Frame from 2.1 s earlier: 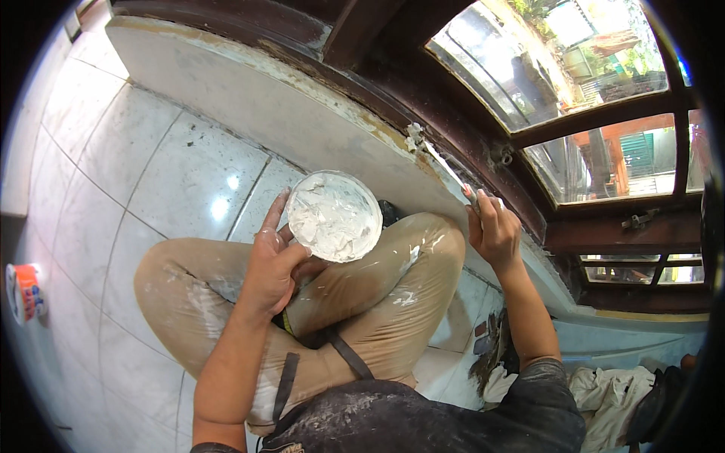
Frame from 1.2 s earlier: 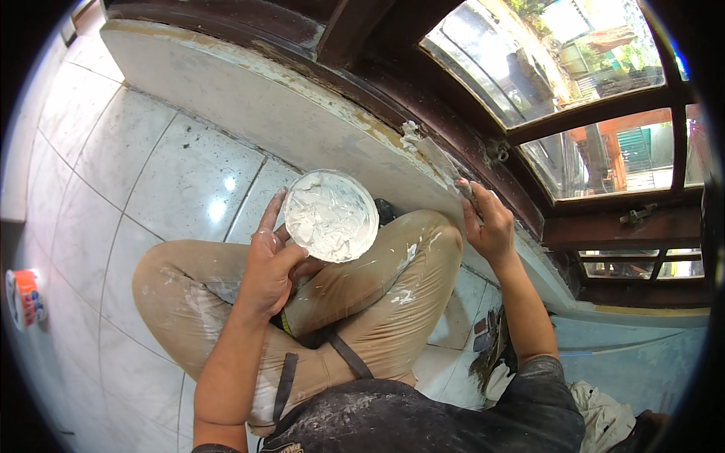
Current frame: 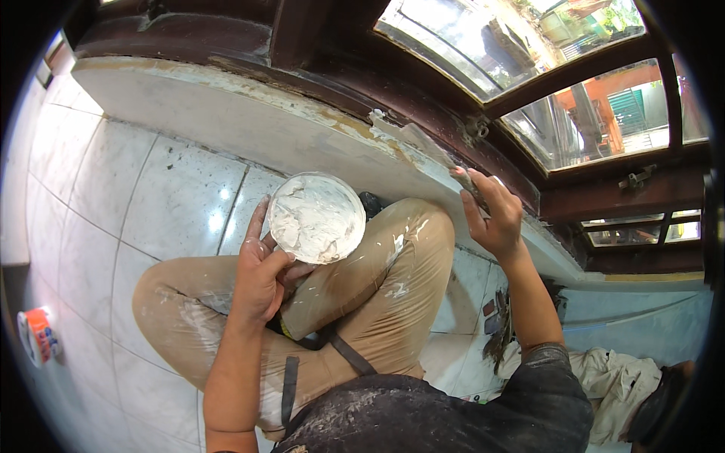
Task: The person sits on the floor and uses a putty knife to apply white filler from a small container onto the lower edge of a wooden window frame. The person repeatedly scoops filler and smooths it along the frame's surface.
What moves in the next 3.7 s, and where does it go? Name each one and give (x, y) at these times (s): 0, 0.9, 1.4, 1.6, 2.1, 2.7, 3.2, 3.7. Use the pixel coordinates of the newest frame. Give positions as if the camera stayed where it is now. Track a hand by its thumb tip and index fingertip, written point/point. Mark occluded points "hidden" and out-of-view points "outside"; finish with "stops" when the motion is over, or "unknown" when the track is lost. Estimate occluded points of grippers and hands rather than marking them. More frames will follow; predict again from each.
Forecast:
metal putty knife: (449, 165) (455, 172) (457, 169) (447, 197) (452, 168) (453, 168) (456, 166) (448, 173)
right hand: (464, 193)/(470, 171) (468, 195)/(471, 176) (468, 192)/(476, 174) (464, 203)/(470, 188) (465, 197)/(472, 181) (465, 193)/(472, 175) stops

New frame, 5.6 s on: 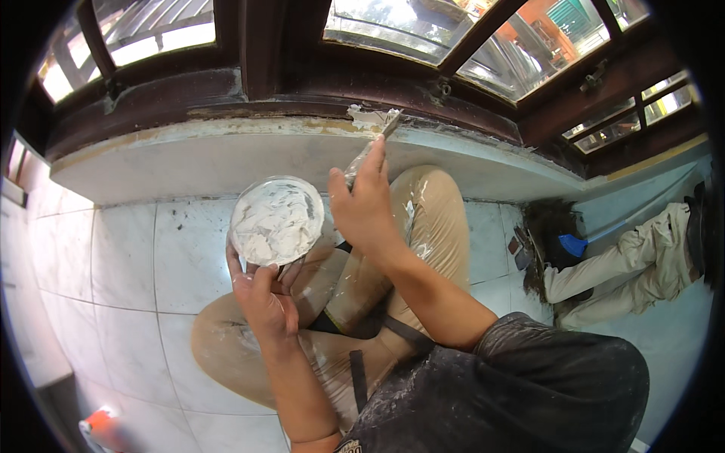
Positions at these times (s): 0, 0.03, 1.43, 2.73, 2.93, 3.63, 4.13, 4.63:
round container of white filler: (278, 221) (271, 220) (231, 218) (211, 229) (217, 227) stops
metal putty knife: (367, 152) (363, 151) (344, 247) (427, 141) (412, 142) (395, 143) (345, 140) (426, 154)
left hand: (271, 265)/(233, 230) (266, 266)/(227, 232) (233, 266)/(196, 232) (203, 288)/(178, 247) stops
right hand: (337, 174)/(384, 138) (330, 174)/(378, 137) (381, 259)/(350, 240) (417, 182)/(431, 139) (397, 181)/(411, 140) (389, 183)/(399, 138) (341, 189)/(345, 141) (407, 183)/(420, 153)

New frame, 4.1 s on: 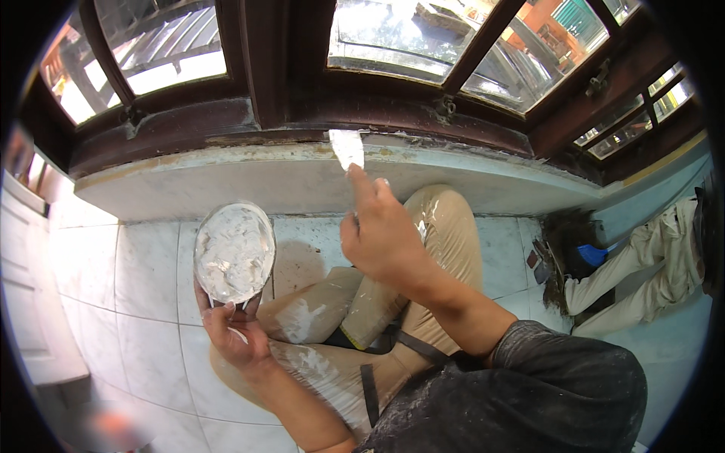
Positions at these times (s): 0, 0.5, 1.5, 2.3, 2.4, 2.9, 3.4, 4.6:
round container of white filler: (234, 253) (239, 254) (200, 265) (235, 250) (236, 246) (231, 246) (246, 241) (252, 242)
metal putty knife: (355, 170) (434, 178) (259, 182) (353, 233) (346, 222) (317, 231) (315, 256) (393, 149)
left hand: (224, 305)/(201, 267) (227, 306)/(204, 269) (202, 315)/(175, 289) (239, 292)/(197, 265) (242, 291)/(195, 262) (246, 284)/(193, 257) (260, 278)/(211, 252) (253, 283)/(212, 257)
right hand: (352, 217)/(355, 171) (417, 208)/(429, 177) (256, 230)/(264, 181) (379, 258)/(352, 233) (372, 247)/(348, 219) (331, 227)/(319, 220) (330, 249)/(318, 256) (421, 156)/(396, 143)

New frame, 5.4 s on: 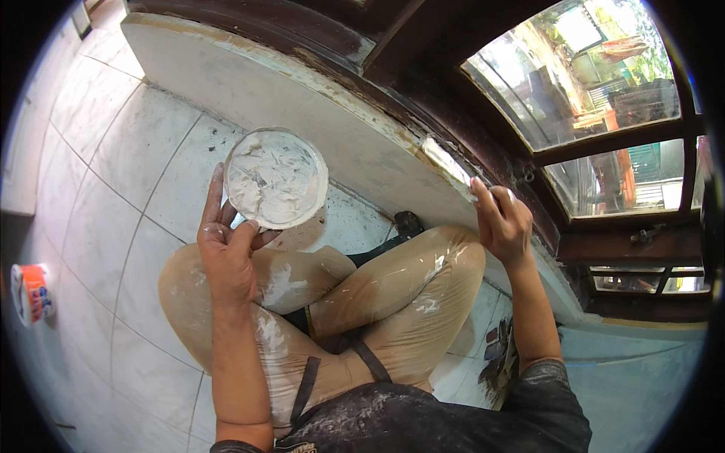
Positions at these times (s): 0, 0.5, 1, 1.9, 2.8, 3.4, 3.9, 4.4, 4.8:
round container of white filler: (275, 179) (277, 179) (277, 179) (287, 185) (331, 201) (299, 185) (310, 195) (294, 181) (285, 181)
metal putty knife: (464, 178) (471, 177) (464, 180) (491, 192) (427, 257) (464, 213) (397, 235) (446, 230) (451, 210)
left hand: (254, 220)/(227, 170) (255, 220)/(227, 169) (255, 220)/(227, 170) (262, 224)/(237, 172) (288, 232)/(280, 185) (265, 228)/(244, 175) (268, 232)/(261, 179) (253, 230)/(238, 176) (244, 232)/(228, 173)
right hand: (478, 201)/(473, 180) (485, 201)/(481, 176) (479, 203)/(476, 175) (500, 213)/(503, 189) (457, 272)/(442, 257) (466, 245)/(472, 217) (424, 255)/(408, 243) (458, 259)/(452, 236) (421, 238)/(449, 214)

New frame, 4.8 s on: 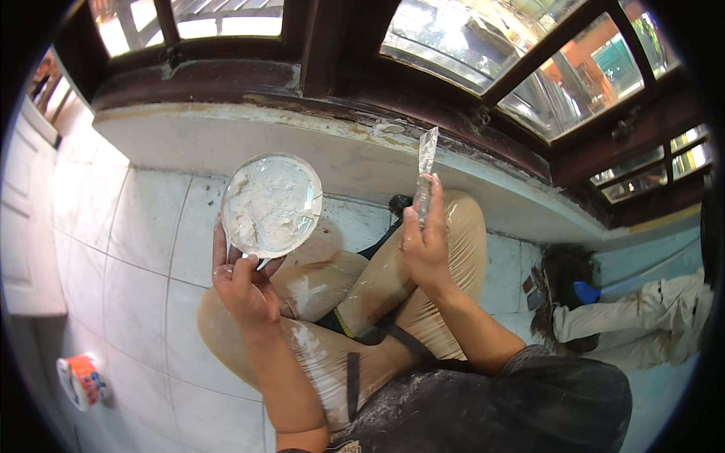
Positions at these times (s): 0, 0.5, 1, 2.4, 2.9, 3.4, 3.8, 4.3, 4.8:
round container of white filler: (272, 205) (212, 213) (162, 237) (240, 213) (248, 206) (254, 210) stops
metal putty knife: (425, 178) (362, 145) (291, 137) (369, 243) (356, 187) (338, 226) (361, 203) (391, 134) (398, 130)
left hand: (252, 256)/(226, 215) (201, 268)/(180, 236) (164, 288)/(145, 264) (230, 258)/(204, 228) (244, 257)/(197, 222) (259, 245)/(212, 217) (251, 247)/(213, 219) (245, 249)/(210, 222) (247, 252)/(212, 223)
right hand: (406, 212)/(427, 183) (309, 153)/(364, 149) (242, 152)/(301, 139) (388, 267)/(374, 240) (382, 202)/(365, 177) (358, 221)/(343, 215) (384, 211)/(369, 198) (412, 150)/(395, 129) (428, 147)/(410, 125)

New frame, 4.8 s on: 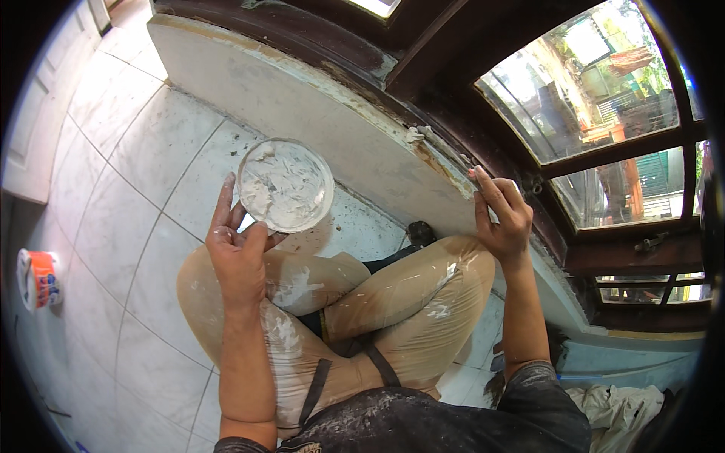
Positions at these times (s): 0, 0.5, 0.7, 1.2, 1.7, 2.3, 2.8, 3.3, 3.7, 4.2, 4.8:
round container of white filler: (285, 186) (285, 186) (285, 186) (315, 189) (303, 191) (263, 176) (259, 176) (226, 172) (192, 170) (259, 176) (245, 175)
metal putty knife: (461, 165) (460, 163) (468, 168) (447, 201) (409, 243) (429, 252) (437, 191) (374, 139) (340, 118) (306, 215) (440, 199)
left hand: (263, 223)/(235, 177) (262, 221)/(235, 178) (262, 221)/(236, 178) (284, 222)/(262, 173) (273, 216)/(256, 180) (229, 222)/(212, 177) (226, 221)/(209, 176) (199, 222)/(180, 180) (174, 221)/(154, 192) (226, 217)/(209, 177) (220, 215)/(197, 174)
right hand: (480, 192)/(477, 167) (471, 185)/(469, 158) (478, 190)/(479, 163) (464, 225)/(465, 194) (449, 261)/(417, 245) (436, 282)/(436, 247) (406, 222)/(447, 188) (321, 129)/(384, 138) (283, 121)/(341, 118) (336, 264)/(310, 216) (422, 231)/(438, 199)

